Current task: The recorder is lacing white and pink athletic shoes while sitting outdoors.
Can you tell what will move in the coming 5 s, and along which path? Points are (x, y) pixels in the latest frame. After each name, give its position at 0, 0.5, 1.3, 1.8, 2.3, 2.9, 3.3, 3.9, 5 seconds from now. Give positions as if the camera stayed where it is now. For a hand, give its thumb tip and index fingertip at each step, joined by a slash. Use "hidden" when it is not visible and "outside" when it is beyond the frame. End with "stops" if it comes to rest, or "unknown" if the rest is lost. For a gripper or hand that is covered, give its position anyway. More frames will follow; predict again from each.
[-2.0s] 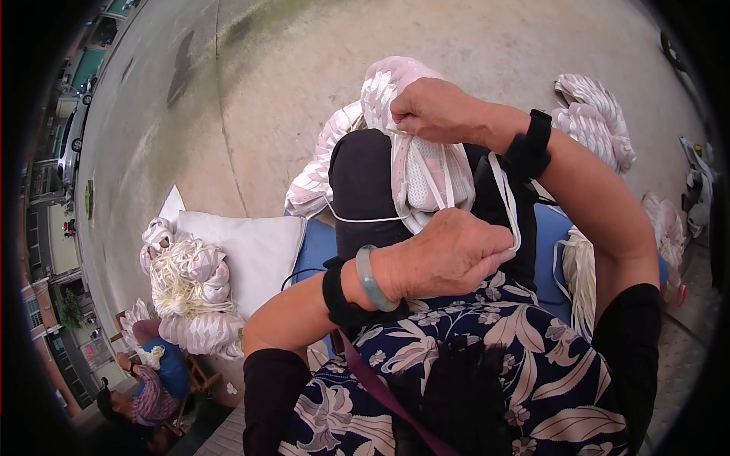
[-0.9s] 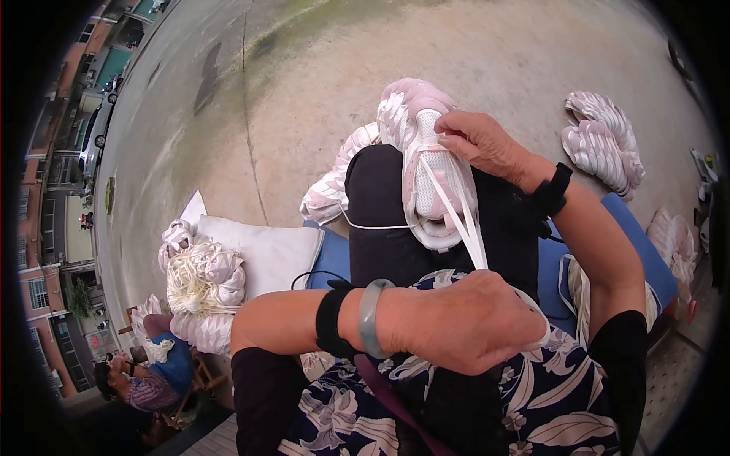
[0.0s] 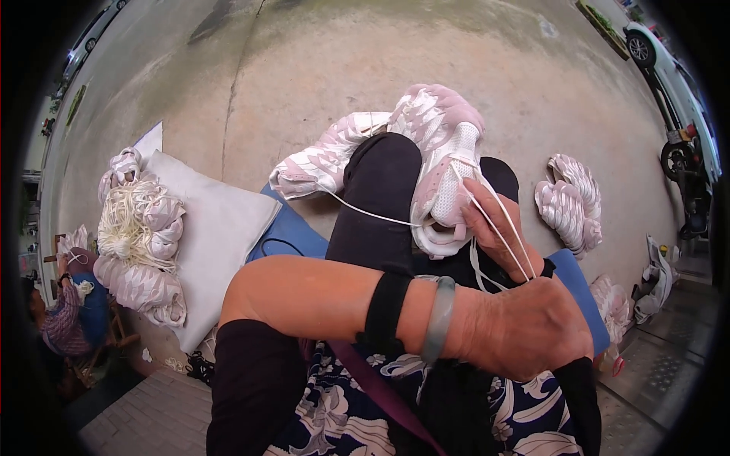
white and pink sneaker: (443, 168) (445, 168) (452, 166) (453, 164) (455, 164) (455, 166) (450, 165) (455, 167) (457, 169)
white shoelace: (496, 222) (497, 231) (449, 170) (460, 170) (457, 170) (457, 171) (442, 176) (454, 170) (458, 168)
left hand: (551, 359)/(555, 348) (537, 367)/(539, 355) (268, 137)/(277, 150) (430, 181)/(434, 164) (442, 180)/(444, 169) (440, 173)/(440, 167) (442, 183)/(441, 169) (431, 177)/(441, 162) (155, 154)/(154, 155)
right hand: (465, 208)/(465, 183) (465, 178)/(461, 167) (612, 249)/(608, 241) (505, 205)/(504, 183) (474, 176)/(470, 161) (473, 166)/(472, 160) (462, 165)/(462, 164) (480, 181)/(484, 181) (609, 282)/(611, 277)

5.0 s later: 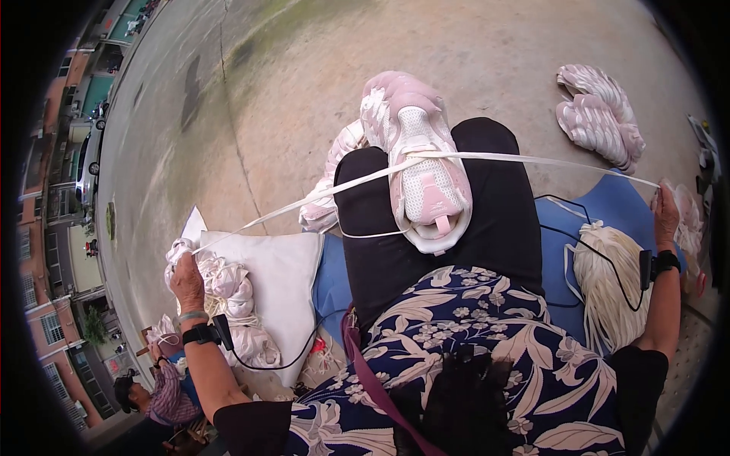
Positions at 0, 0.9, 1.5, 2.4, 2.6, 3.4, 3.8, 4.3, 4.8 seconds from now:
white and pink sneaker: (419, 160) (416, 155) (418, 155) (414, 155) (414, 157) (412, 156) (407, 150) (407, 150) (411, 161)
white shoelace: (420, 158) (414, 157) (417, 157) (415, 157) (415, 159) (414, 157) (394, 156) (387, 158) (419, 169)
left hand: (190, 258)/(190, 259) (379, 155)/(387, 169) (366, 167)/(375, 175) (381, 158)/(380, 159) (378, 154)/(376, 157) (404, 180)/(383, 159) (395, 185)/(382, 156) (390, 182)/(391, 161) (385, 183)/(388, 160)
right hand: (661, 189)/(662, 183) (448, 142)/(445, 146) (450, 154)/(448, 153) (445, 162)/(448, 157) (444, 162)/(447, 157) (443, 175)/(442, 167) (410, 179)/(408, 173) (402, 180)/(407, 176) (484, 197)/(488, 201)

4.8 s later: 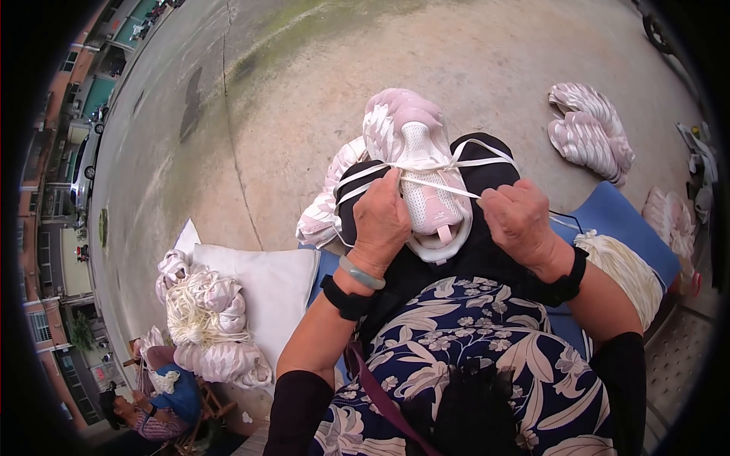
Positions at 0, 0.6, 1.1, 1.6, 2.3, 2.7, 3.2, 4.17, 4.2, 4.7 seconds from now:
white and pink sneaker: (420, 171) (426, 171) (428, 171) (425, 173) (429, 160) (431, 158) (433, 160) (426, 168) stops
white shoelace: (428, 179) (434, 177) (435, 175) (445, 180) (450, 181) (448, 173) (456, 181) (430, 176) stops
left hand: (393, 192)/(397, 170) (384, 174)/(369, 149) (382, 156)/(389, 148) (396, 181)/(398, 171) (431, 174)/(429, 170) (440, 181)/(438, 169) (442, 177)/(442, 172) (391, 196)/(388, 176) (405, 194)/(403, 172) (410, 186)/(402, 170)
right hand: (489, 207)/(493, 211) (534, 212)/(532, 193) (481, 199)/(476, 187) (578, 214)/(576, 209) (448, 199)/(457, 164) (457, 190)/(454, 177) (468, 189)/(459, 163) (454, 161)/(459, 159) (451, 164)/(456, 164) (469, 166)/(467, 161)

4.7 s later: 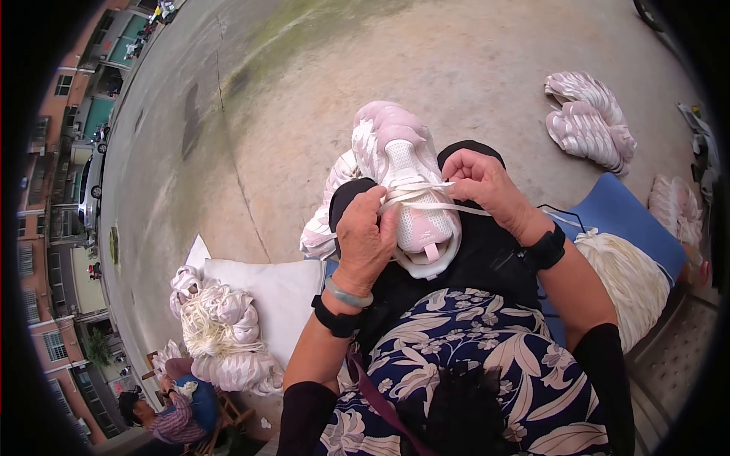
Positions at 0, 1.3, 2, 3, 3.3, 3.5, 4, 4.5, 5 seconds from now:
white shoelace: (412, 192) (409, 197) (410, 196) (408, 201) (411, 196) (415, 192) (430, 189) stops
left hand: (392, 206)/(383, 191) (385, 225)/(382, 229) (385, 226)/(382, 229) (326, 281)/(319, 287) (357, 263)/(347, 270) (371, 266)/(358, 270) (423, 195)/(417, 190) (416, 183)/(410, 183) (400, 197)/(401, 193)
right hand: (449, 182)/(447, 177) (429, 189)/(431, 191) (428, 181)/(431, 187) (436, 215)/(446, 197) (450, 206)/(454, 201) (455, 197)/(460, 194) (448, 205)/(454, 199) stops

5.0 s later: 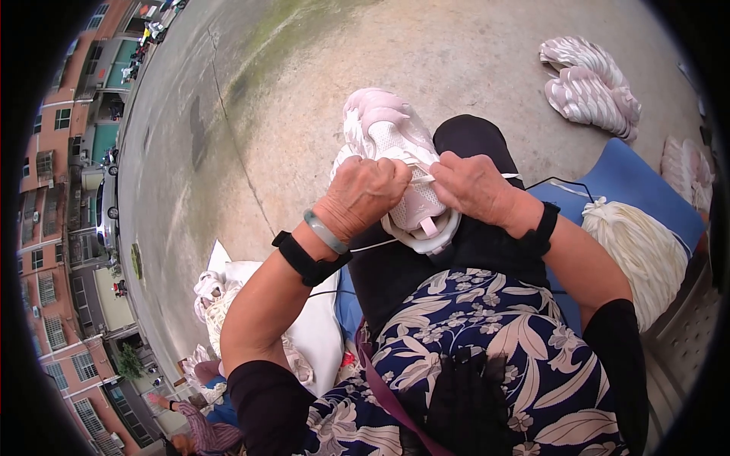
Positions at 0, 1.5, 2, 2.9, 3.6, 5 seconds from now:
white and pink sneaker: (404, 163) (388, 171) (390, 176) (399, 170) (396, 170) (404, 169)
white shoelace: (419, 170) (382, 231) (391, 180) (402, 173) (401, 167) (406, 172)
left hand: (390, 180)/(390, 177) (346, 284)/(344, 273) (304, 263)/(303, 254) (248, 293)/(248, 292) (374, 194)/(369, 182) (230, 300)/(232, 303)
right hand: (438, 187)/(443, 178) (393, 165)/(390, 160) (384, 79)/(371, 84) (602, 151)/(604, 151) (599, 61)/(593, 55) (637, 165)/(637, 161)

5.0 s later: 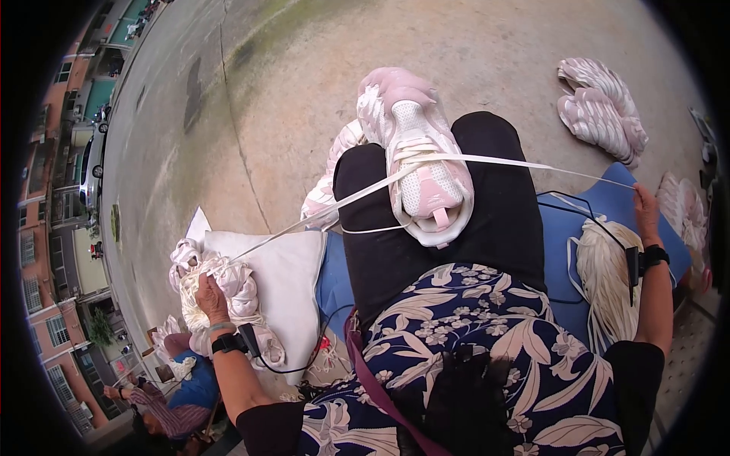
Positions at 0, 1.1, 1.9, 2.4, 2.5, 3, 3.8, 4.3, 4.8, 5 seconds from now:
white shoelace: (419, 158) (421, 159) (421, 161) (417, 159) (416, 160) (404, 159) (400, 160) (390, 163) (384, 163) (380, 161)
left hand: (209, 273)/(211, 276) (362, 174)/(376, 182) (365, 184)/(370, 191) (377, 190)/(381, 188) (379, 184)/(382, 182) (382, 164)/(384, 162) (401, 172)/(392, 180) (402, 190)/(389, 164) (394, 187)/(391, 170) (395, 184)/(394, 167)
right hand: (635, 191)/(635, 188) (456, 149)/(452, 151) (456, 151)/(451, 153) (443, 165)/(452, 163) (443, 165)/(454, 163) (425, 194)/(421, 179) (422, 180)/(420, 165) (409, 179)/(408, 177) (401, 176)/(405, 176) (400, 177)/(404, 178)

